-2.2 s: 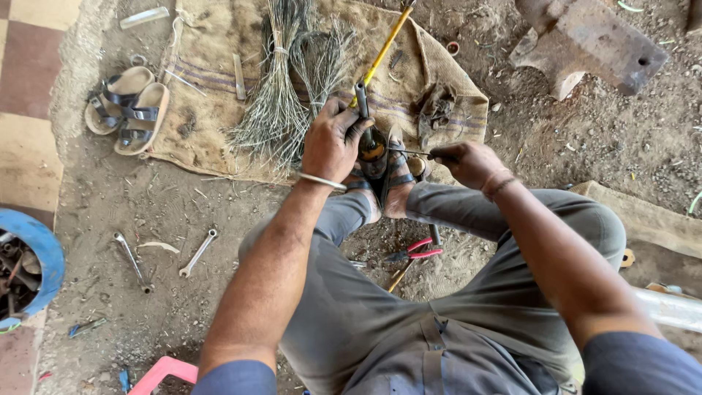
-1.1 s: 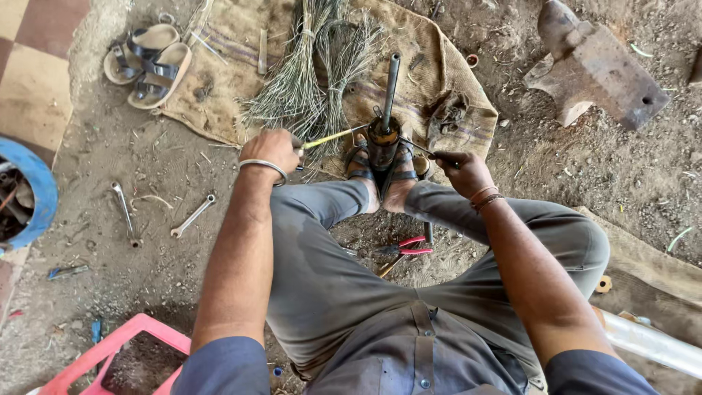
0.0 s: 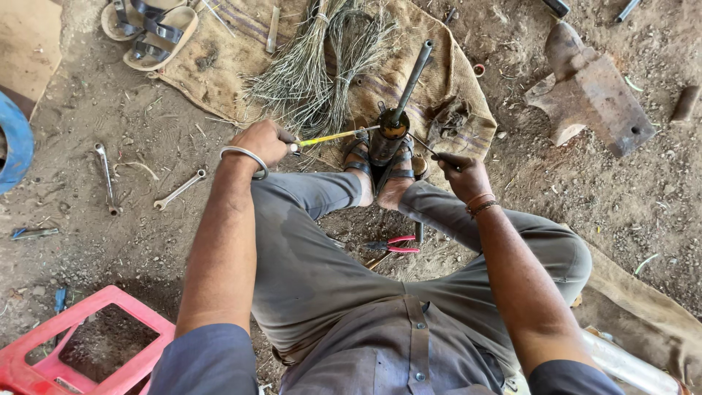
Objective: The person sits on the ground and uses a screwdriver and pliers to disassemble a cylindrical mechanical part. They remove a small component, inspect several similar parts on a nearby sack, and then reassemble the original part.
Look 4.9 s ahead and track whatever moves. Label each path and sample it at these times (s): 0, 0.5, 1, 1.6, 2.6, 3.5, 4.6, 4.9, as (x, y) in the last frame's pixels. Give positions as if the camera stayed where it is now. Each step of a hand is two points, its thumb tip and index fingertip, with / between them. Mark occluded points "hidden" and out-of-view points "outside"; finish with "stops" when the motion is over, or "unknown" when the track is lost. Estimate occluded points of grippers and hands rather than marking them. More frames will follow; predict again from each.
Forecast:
long yellow-shaft screwdriver with green handle: (311, 142) (313, 143) (313, 144) (315, 145) (315, 144) (324, 138) (351, 120) (330, 127)
green-handled steel screwdriver: (434, 154) (436, 154) (436, 154) (436, 154) (435, 153) (452, 124) (451, 128) (448, 129)
left hand: (292, 149)/(295, 144) (295, 151)/(297, 144) (295, 152)/(297, 145) (297, 152)/(298, 147) (300, 152)/(303, 147) (310, 140)/(298, 142) (339, 116)/(334, 120) (318, 132)/(312, 134)
right hand: (441, 162)/(437, 156) (441, 162)/(437, 156) (442, 163)/(439, 157) (442, 162)/(440, 156) (443, 163)/(440, 157) (467, 122)/(452, 120) (455, 137)/(450, 126) (450, 139)/(444, 129)

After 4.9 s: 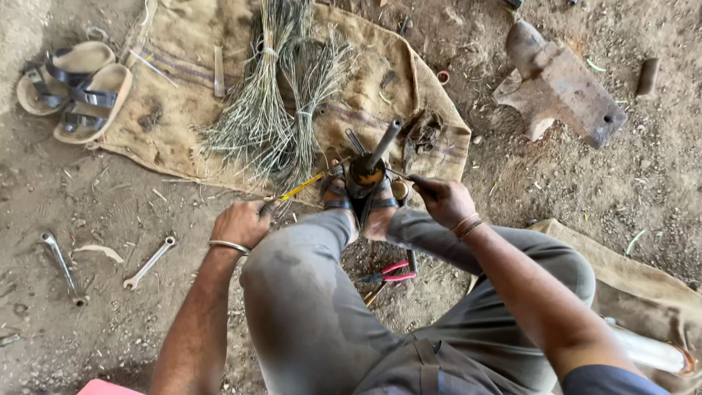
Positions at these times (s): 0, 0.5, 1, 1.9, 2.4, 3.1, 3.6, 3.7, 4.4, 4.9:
long yellow-shaft screwdriver with green handle: (286, 196) (280, 203) (298, 201) (301, 195) (327, 190) (365, 196) (346, 190) (325, 205) (350, 197) (340, 204)
green-handled steel screwdriver: (411, 179) (403, 180) (395, 186) (383, 192) (375, 193) hidden hidden hidden (382, 204) (399, 208)
left hand: (275, 207)/(269, 207) (263, 215)/(260, 208) (287, 212)/(284, 212) (290, 202)/(283, 208) (331, 194)/(343, 213) (364, 230)/(356, 211) (350, 197)/(353, 206) (338, 203)/(347, 213) (354, 207)/(353, 208) (344, 211)/(345, 221)
right hand: (415, 189)/(407, 178) (410, 188)/(403, 177) (401, 199)/(395, 188) (375, 203)/(375, 195) (377, 190)/(369, 198) (377, 196)/(371, 201) (389, 200)/(381, 203) (396, 201)/(389, 203) (388, 210)/(384, 201) (400, 218)/(395, 215)

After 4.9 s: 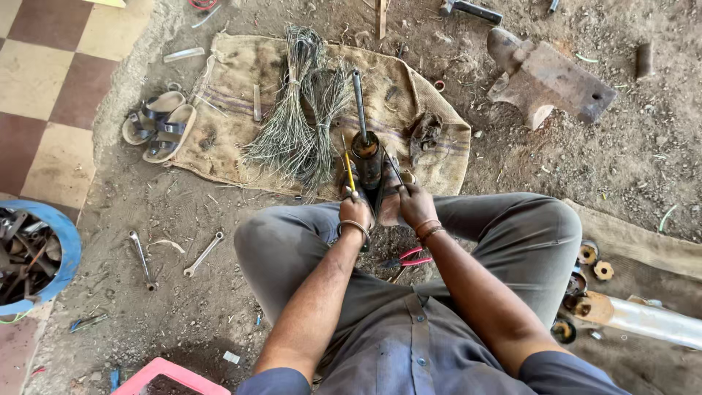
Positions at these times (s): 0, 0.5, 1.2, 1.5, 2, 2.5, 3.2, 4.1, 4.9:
long yellow-shaft screwdriver with green handle: (352, 184) (363, 186) (354, 175) (344, 160) (346, 158) (353, 186) (352, 192) (356, 200) (357, 183)
green-handled steel screwdriver: (399, 180) (379, 180) (379, 177) (399, 165) (393, 162) (391, 187) (387, 191) (382, 190) (376, 173)
left hand: (355, 188)/(359, 200) (366, 187)/(375, 204) (355, 182)/(360, 191) (347, 174)/(358, 188) (355, 181)/(355, 188) (356, 190)/(357, 201) (358, 200)/(362, 213) (360, 213)/(364, 228) (359, 188)/(362, 206)
right hand: (401, 186)/(398, 187) (376, 179)/(372, 189) (378, 178)/(375, 187) (397, 174)/(397, 171) (394, 187)/(397, 166) (392, 192)/(392, 191) (389, 192)/(385, 195) (384, 194)/(377, 202) (374, 174)/(367, 181)

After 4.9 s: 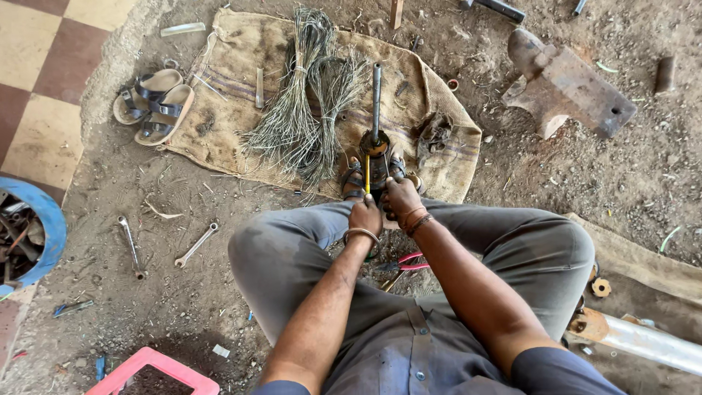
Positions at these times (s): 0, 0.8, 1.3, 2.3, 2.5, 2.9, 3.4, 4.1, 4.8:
long yellow-shaft screwdriver with green handle: (367, 187) (370, 183) (372, 176) (342, 174) (330, 170) (344, 154) (343, 166) (365, 37) (359, 36)
green-handled steel screwdriver: (388, 179) (389, 178) (391, 167) (372, 214) (360, 212) (354, 166) (361, 191) (377, 56) (376, 52)
red-handled pliers: (404, 264) (404, 264) (404, 264) (404, 264) (404, 264) hidden hidden (381, 164) (369, 162)
dark metal cylinder with shaft: (375, 153) (375, 153) (375, 153) (375, 153) (375, 153) (375, 153) (375, 153) (379, 145) (380, 135)
left hand: (369, 194)/(371, 211) (368, 181)/(373, 205) (377, 175)/(380, 187) (350, 178)/(361, 186) (344, 182)/(352, 187) (358, 172)/(366, 173) (358, 178)/(365, 179) (393, 69)/(385, 70) (385, 72)/(380, 70)
right hand: (386, 180)/(378, 186) (388, 175)/(387, 175) (389, 177)/(387, 180) (380, 208)/(374, 201) (378, 223)/(376, 218) (390, 244)/(386, 237) (374, 251)/(377, 252) (385, 180)/(377, 166) (376, 164)/(379, 165)

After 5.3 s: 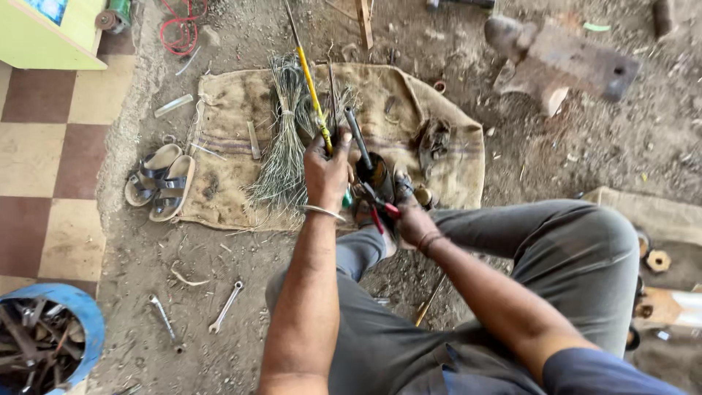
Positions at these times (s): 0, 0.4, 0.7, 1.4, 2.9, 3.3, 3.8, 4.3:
long yellow-shaft screwdriver with green handle: (317, 108) (328, 157) (339, 169) (258, 148) (419, 255) (410, 245) (431, 315) (431, 315)
green-handled steel screwdriver: (336, 121) (340, 167) (350, 179) (308, 176) (424, 293) (423, 280) (415, 324) (360, 253)
red-handled pliers: (378, 206) (400, 221) (412, 155) (381, 118) outside (625, 261) (609, 273) (504, 287)
dark metal cylinder with shaft: (374, 177) (378, 186) (388, 192) (381, 194) stops
small dark round component: hidden hidden (385, 181) (346, 148) hidden hidden hidden hidden
left hand: (349, 138)/(347, 141) (350, 166)/(349, 175) (365, 179)/(362, 187) (337, 177)/(328, 161) (437, 271)/(433, 279) (421, 256)/(415, 263) (419, 324)/(413, 307) (348, 251)/(330, 246)
right hand: (400, 218)/(401, 220) (411, 236)/(409, 238) (412, 180)/(405, 172) (373, 144)/(366, 129) outside (618, 274)/(596, 256) (606, 278)/(585, 248) (501, 293)/(484, 277)

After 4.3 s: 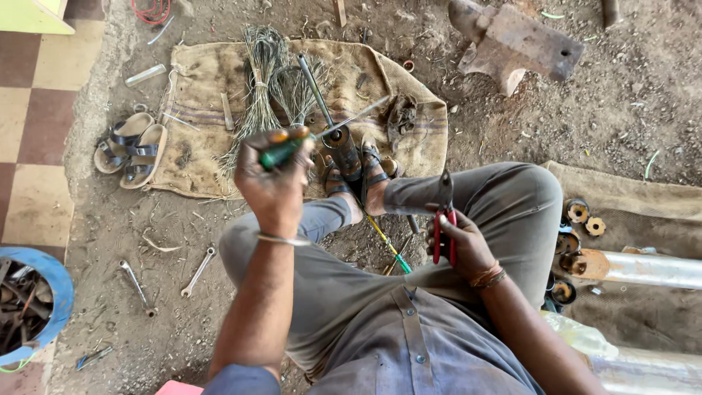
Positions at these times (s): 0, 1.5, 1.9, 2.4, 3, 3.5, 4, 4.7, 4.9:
green-handled steel screwdriver: (309, 139) (375, 106) (377, 102) (369, 102) (376, 114) (382, 107) (380, 107) (384, 118) (373, 116)
red-handled pliers: (445, 215) (444, 210) (445, 211) (406, 103) (397, 101) (460, 137) (421, 117) (428, 100) (407, 113)
left hand: (299, 136)/(283, 130) (383, 88)/(381, 104) (385, 88)/(386, 104) (379, 91)/(376, 108) (382, 91)/(380, 105) (393, 101)/(386, 108) (393, 98)/(387, 112) (383, 100)/(377, 110) (383, 102)/(379, 111)
right hand: (442, 218)/(429, 208) (439, 212)/(431, 206) (439, 213)/(432, 207) (400, 125)/(408, 117) (408, 118)/(408, 107) (451, 171)/(458, 163) (418, 143)/(428, 141) (410, 126)/(414, 117) (410, 132)/(416, 126)

